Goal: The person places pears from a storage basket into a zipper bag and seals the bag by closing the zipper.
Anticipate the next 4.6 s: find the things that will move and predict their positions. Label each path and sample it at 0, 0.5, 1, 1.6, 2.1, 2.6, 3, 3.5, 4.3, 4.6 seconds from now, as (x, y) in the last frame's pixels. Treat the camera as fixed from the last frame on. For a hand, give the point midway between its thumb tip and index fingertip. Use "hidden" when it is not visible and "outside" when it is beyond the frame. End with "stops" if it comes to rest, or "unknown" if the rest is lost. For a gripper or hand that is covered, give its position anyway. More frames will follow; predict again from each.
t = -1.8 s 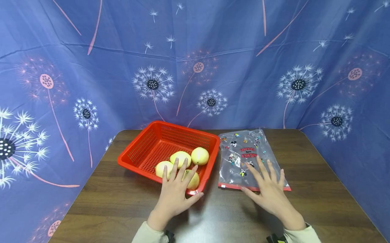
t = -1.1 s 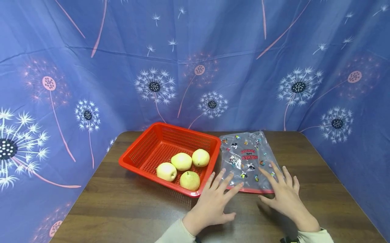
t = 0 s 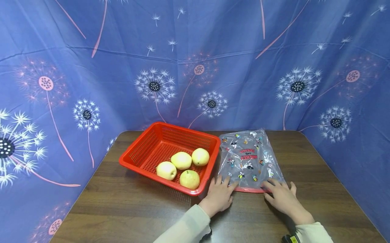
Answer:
clear zipper bag with red seal: (249, 161) (248, 164) (247, 164) (252, 160) (253, 162) (255, 159) (257, 159) (255, 153) (243, 155) (246, 156)
left hand: (239, 192) (234, 191) (238, 193) (242, 172) (241, 164) (238, 158) (238, 155) (231, 146) (228, 164) (223, 163)
right hand: (268, 193) (269, 200) (269, 194) (279, 171) (278, 162) (255, 175) (256, 174) (266, 171) (271, 166) (279, 163)

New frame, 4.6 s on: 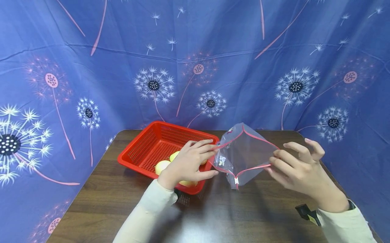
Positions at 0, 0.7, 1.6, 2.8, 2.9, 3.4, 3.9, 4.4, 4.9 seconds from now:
clear zipper bag with red seal: (244, 155) (254, 170) (247, 175) (250, 175) (249, 175) (251, 174) stops
yellow pear: (163, 167) (163, 167) (163, 167) (163, 167) (163, 167) (167, 169) (168, 168) (167, 162) (175, 156)
left hand: (222, 162) (228, 171) (220, 174) (186, 164) (183, 164) (176, 165) (175, 167) (174, 165) (182, 158)
right hand: (276, 162) (282, 162) (260, 162) (262, 162) stops

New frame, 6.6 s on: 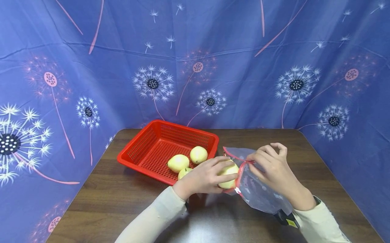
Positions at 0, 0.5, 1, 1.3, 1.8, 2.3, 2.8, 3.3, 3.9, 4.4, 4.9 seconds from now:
clear zipper bag with red seal: (255, 182) (252, 180) (249, 176) (251, 177) (250, 185) (246, 182) (247, 179) (244, 178) stops
yellow pear: (227, 175) (226, 180) (224, 179) (227, 179) (229, 176) (258, 189) stops
left hand: (238, 184) (236, 184) (234, 182) (235, 181) (235, 180) (229, 177) (231, 171) (219, 161) (195, 153) (185, 161) (184, 166)
right hand: (253, 163) (249, 163) (250, 163) (251, 163) (250, 165) (254, 163) (256, 161) (259, 158) stops

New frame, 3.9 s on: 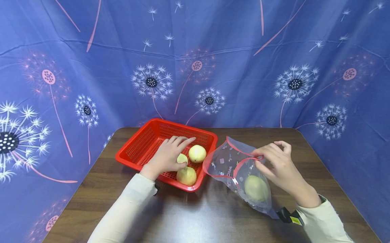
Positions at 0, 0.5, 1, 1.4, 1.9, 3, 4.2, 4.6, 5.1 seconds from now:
yellow pear: (180, 161) (180, 161) (178, 162) (178, 161) (177, 158) (202, 147) (219, 162) (219, 162) (244, 181)
left hand: (193, 151) (184, 159) (182, 165) (182, 164) (181, 160) (208, 149) (226, 166) (227, 166) (222, 166)
right hand: (259, 158) (259, 158) (259, 159) (258, 159) (258, 159) (255, 158) (252, 159) (250, 160) (255, 158)

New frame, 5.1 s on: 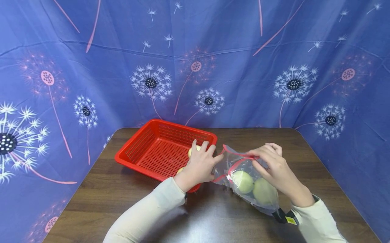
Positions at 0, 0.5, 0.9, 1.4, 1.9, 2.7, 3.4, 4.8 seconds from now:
darker yellow pear with stem: (186, 177) (186, 177) (186, 177) (186, 177) (186, 177) (189, 177) (188, 167) (219, 163)
left hand: (221, 166) (221, 163) (212, 158) (199, 162) (195, 169) (194, 180) (193, 170) (223, 168)

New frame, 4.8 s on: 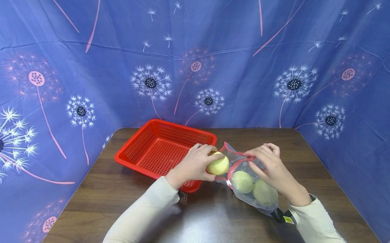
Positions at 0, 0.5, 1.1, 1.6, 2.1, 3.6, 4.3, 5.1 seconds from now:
darker yellow pear with stem: (218, 163) (223, 165) (221, 170) (223, 173) (227, 175) (229, 181) stops
left hand: (223, 167) (230, 169) (226, 173) (226, 176) (225, 175) (210, 161) (203, 153) (200, 156)

